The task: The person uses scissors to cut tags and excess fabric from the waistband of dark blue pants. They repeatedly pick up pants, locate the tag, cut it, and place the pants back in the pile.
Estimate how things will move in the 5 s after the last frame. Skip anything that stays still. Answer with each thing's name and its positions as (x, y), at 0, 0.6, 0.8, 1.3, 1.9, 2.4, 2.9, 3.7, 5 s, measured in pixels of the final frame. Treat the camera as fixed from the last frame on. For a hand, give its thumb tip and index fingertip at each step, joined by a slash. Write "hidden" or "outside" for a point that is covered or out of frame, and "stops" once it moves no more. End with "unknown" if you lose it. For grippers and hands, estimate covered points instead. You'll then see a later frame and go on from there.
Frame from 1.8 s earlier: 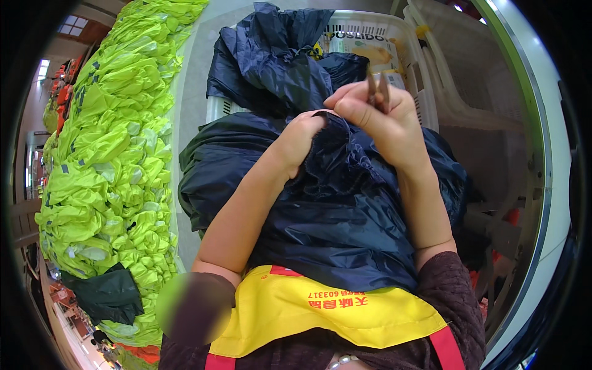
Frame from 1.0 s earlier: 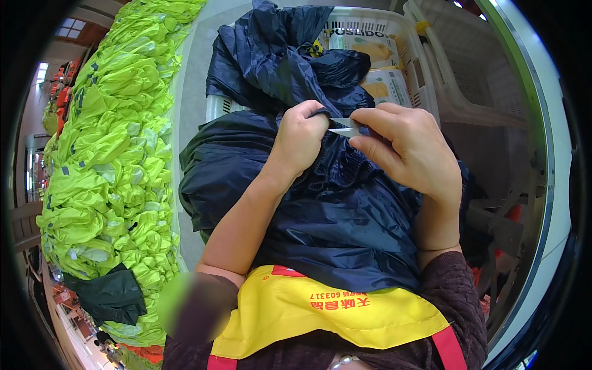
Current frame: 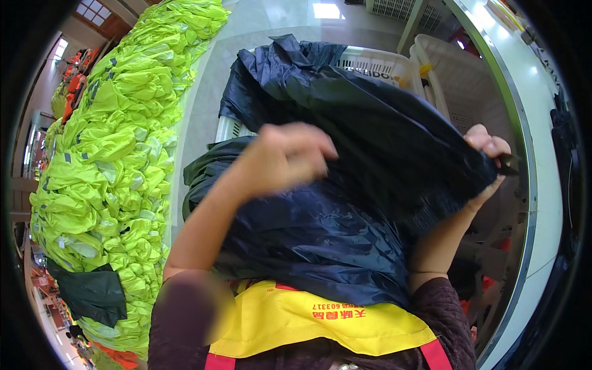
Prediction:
small thread snips: (504, 165) (425, 253) (387, 226) (373, 237) (376, 239) (380, 235) (342, 180) (348, 225) (348, 233)
dark blue pants: (370, 134) (333, 173) (289, 163) (295, 196) (303, 197) (305, 193) (314, 204) (282, 196) (300, 218)
left hand: (309, 165)/(320, 149) (239, 87)/(244, 81) (145, 145)/(137, 151) (202, 192)/(200, 182) (246, 181)/(246, 182) (284, 127)/(275, 123) (278, 187)/(284, 177) (113, 153)/(111, 150) (277, 143)/(287, 152)
right hand: (491, 156)/(484, 146) (418, 260)/(402, 255) (384, 238)/(371, 236) (371, 243)/(355, 243) (373, 245)/(357, 245) (382, 238)/(365, 242) (343, 189)/(338, 173) (346, 234)/(335, 225) (357, 235)/(329, 224)

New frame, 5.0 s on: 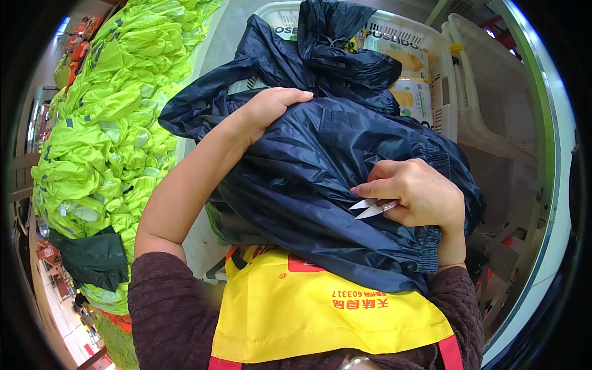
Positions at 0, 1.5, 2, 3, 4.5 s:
small thread snips: (379, 205) hidden hidden (390, 72) hidden
dark blue pants: (319, 180) (313, 185) (324, 209) stops
dark blue pants: hidden (319, 76) (321, 91) (331, 67) (363, 92)
left hand: (307, 95)/(317, 106) (334, 100)/(321, 101) (319, 105)/(319, 101) (324, 135)/(321, 132) (319, 94)/(325, 74)
right hand: (387, 209)/(360, 192) (342, 126)/(340, 125) (333, 131)/(329, 129) (393, 75)/(364, 75) (406, 65)/(417, 62)

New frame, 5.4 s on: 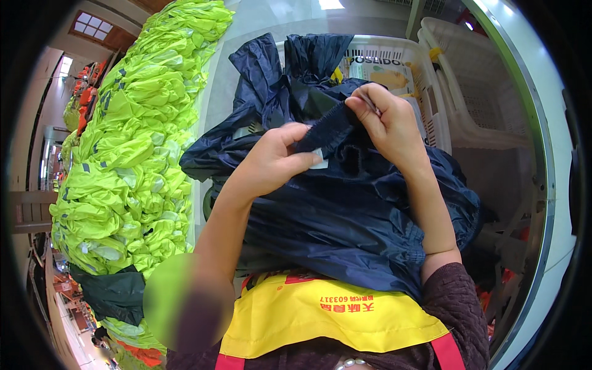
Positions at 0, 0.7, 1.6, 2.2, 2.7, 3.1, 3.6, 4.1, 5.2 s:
small thread snips: (372, 104) (363, 107) (370, 119) (390, 108) (361, 116) (355, 125) (355, 119) (353, 131) (384, 110)
dark blue pants: (319, 134) (336, 144) (317, 107) (329, 115) (326, 115) (330, 114) (328, 111) (327, 111) (332, 119)
left hand: (316, 152)/(319, 140) (348, 163)/(347, 159) (347, 138)/(348, 127) (343, 134)/(348, 129) (333, 130)/(339, 127) (339, 136)/(343, 130) (344, 141)/(347, 135) (347, 150)/(350, 143) (348, 154)/(340, 152)
right hand: (347, 106)/(355, 100) (338, 109)/(340, 108) (337, 121)/(331, 113) (358, 98)/(351, 94) (368, 116)/(363, 115) (359, 127)/(355, 123) (361, 122)/(360, 123) (357, 132)/(358, 131) (364, 120)/(367, 120)

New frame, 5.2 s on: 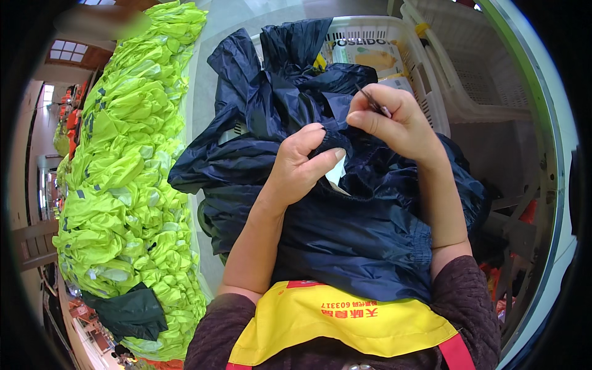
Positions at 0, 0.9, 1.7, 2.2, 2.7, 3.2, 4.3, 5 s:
small thread snips: (375, 104) (339, 126) (379, 106) (370, 93) (354, 128) (334, 126) (369, 119) (376, 99)
dark blue pants: (314, 120) (341, 153) (331, 138) (326, 134) (314, 121) (315, 132) (321, 137) (327, 137)
left hand: (338, 156)/(329, 155) (335, 159)/(342, 148) (334, 153)/(336, 146) (327, 150)/(328, 139) (322, 147)/(324, 133) (327, 150)/(330, 136) (332, 152)/(334, 142) (331, 151)/(333, 140)
right hand: (352, 119)/(356, 116) (348, 130)/(351, 134) (350, 102)/(351, 101) (347, 107)/(345, 110) (355, 136)/(365, 144) (342, 124)/(349, 139) (338, 114)/(343, 107) (347, 106)/(352, 106)

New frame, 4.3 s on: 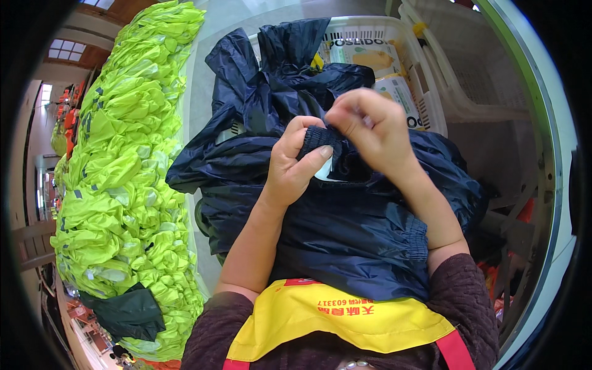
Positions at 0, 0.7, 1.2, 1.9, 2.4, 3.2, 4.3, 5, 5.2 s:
small thread snips: (365, 118) (372, 99) (332, 131) (360, 109) (295, 212) (347, 115) (320, 137) (319, 134) (346, 108)
dark blue pants: (317, 137) (323, 137) (315, 139) (294, 128) (288, 142) (317, 174) (317, 175) (321, 173) (324, 168)
left hand: (329, 152)/(330, 141) (327, 151)/(329, 140) (317, 154)/(328, 138) (233, 121)/(238, 101) (253, 107)/(277, 106) (310, 131)/(329, 120) (300, 122)/(307, 128) (308, 126)/(309, 128) (307, 127)/(308, 127)
right hand: (335, 114)/(339, 107) (343, 106)/(348, 106) (334, 138)/(344, 133) (343, 125)/(338, 103) (293, 205)/(271, 187) (316, 128)/(311, 121) (323, 144)/(332, 148) (327, 133)/(326, 145) (327, 123)/(322, 120)

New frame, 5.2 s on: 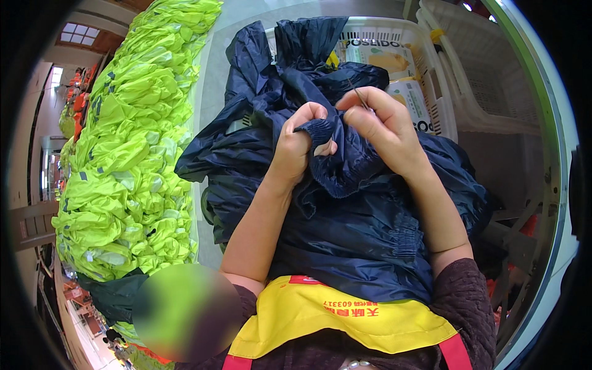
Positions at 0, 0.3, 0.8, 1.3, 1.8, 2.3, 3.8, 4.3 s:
small thread snips: (364, 104) (354, 120) (343, 122) (413, 109) (391, 169) (405, 215) (400, 217) (420, 210)
dark blue pants: (338, 162) (339, 171) (292, 127) (315, 143) (318, 152) (313, 179) (298, 171) (319, 171)
left hand: (323, 120)/(324, 120) (327, 118)/(340, 118) (219, 107)/(226, 89) (249, 227)/(270, 203) (288, 165)/(281, 139) (284, 174)/(288, 161) (245, 106)/(254, 82) (287, 98)/(305, 95)
right hand: (345, 117)/(339, 114) (332, 126)/(332, 119) (345, 146)/(350, 116) (416, 121)/(407, 106) (402, 176)/(385, 161) (412, 224)/(388, 197) (412, 233)/(371, 209) (427, 218)/(396, 198)

